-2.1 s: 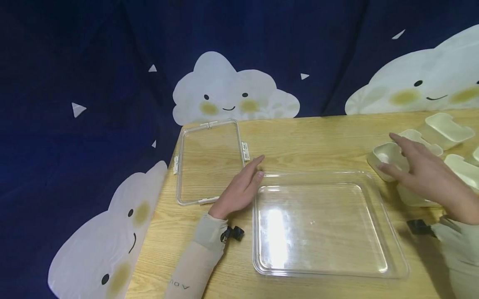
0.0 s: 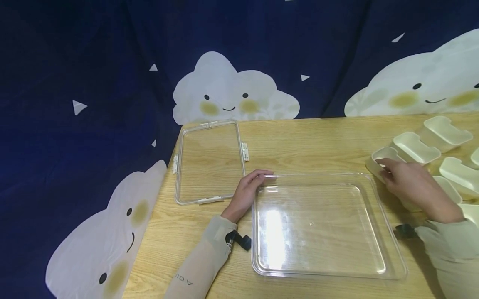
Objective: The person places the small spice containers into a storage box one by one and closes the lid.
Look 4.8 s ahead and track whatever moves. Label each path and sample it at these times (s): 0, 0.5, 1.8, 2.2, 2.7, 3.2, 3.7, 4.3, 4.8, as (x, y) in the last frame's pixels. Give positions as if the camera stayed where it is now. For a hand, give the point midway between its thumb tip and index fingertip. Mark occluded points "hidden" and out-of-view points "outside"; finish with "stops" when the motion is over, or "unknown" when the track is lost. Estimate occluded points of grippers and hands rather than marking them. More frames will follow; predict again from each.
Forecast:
small cream spice container: (388, 164) (387, 165) (386, 156) (384, 154) (380, 153) (347, 158) (313, 177) (289, 202) (282, 217)
right hand: (380, 167) (380, 166) (377, 164) (374, 166) (369, 164) (340, 173) (313, 192) (290, 215) (279, 230)

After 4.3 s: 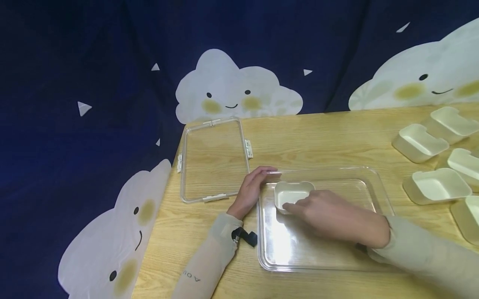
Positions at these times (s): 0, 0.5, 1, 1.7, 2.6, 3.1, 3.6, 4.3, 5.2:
small cream spice container: (294, 198) (287, 213) (283, 219) (281, 224) (280, 235) (280, 243) (280, 246) stops
right hand: (296, 211) (285, 226) (283, 234) (280, 240) (278, 251) (277, 258) (279, 263) (280, 265) (280, 248)

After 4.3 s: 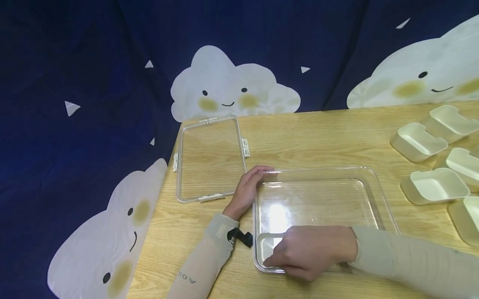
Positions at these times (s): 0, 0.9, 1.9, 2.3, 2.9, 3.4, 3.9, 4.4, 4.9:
right hand: (276, 266) (276, 250) (287, 220) (296, 209) (316, 191) (335, 170) (346, 162) (358, 142) (370, 130)

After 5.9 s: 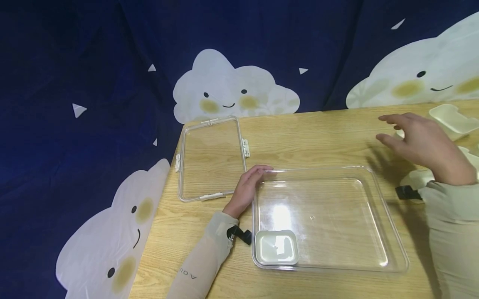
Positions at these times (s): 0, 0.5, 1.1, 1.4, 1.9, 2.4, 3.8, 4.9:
right hand: (380, 125) (385, 126) (392, 128) (394, 130) (396, 132) (397, 134) (391, 144) (399, 149)

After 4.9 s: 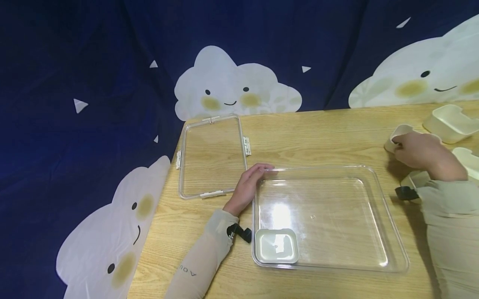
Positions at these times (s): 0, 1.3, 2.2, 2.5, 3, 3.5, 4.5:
small cream spice container: (410, 143) (406, 144) (403, 141) (405, 138) (406, 134) (402, 133) (380, 148)
right hand: (401, 149) (399, 147) (398, 145) (398, 143) (394, 142) (392, 143) (373, 160)

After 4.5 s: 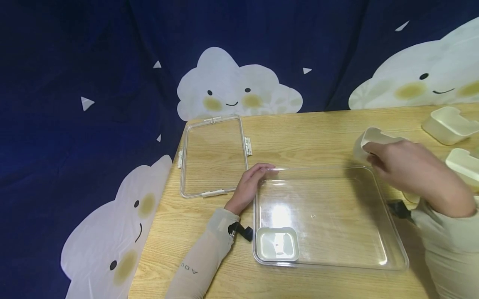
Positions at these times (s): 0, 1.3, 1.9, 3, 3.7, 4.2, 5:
small cream spice container: (379, 148) (346, 168) (333, 178) (319, 207) (314, 226) (315, 231) (317, 237)
right hand: (373, 160) (342, 183) (333, 194) (323, 222) (317, 245) (315, 249) (316, 257)

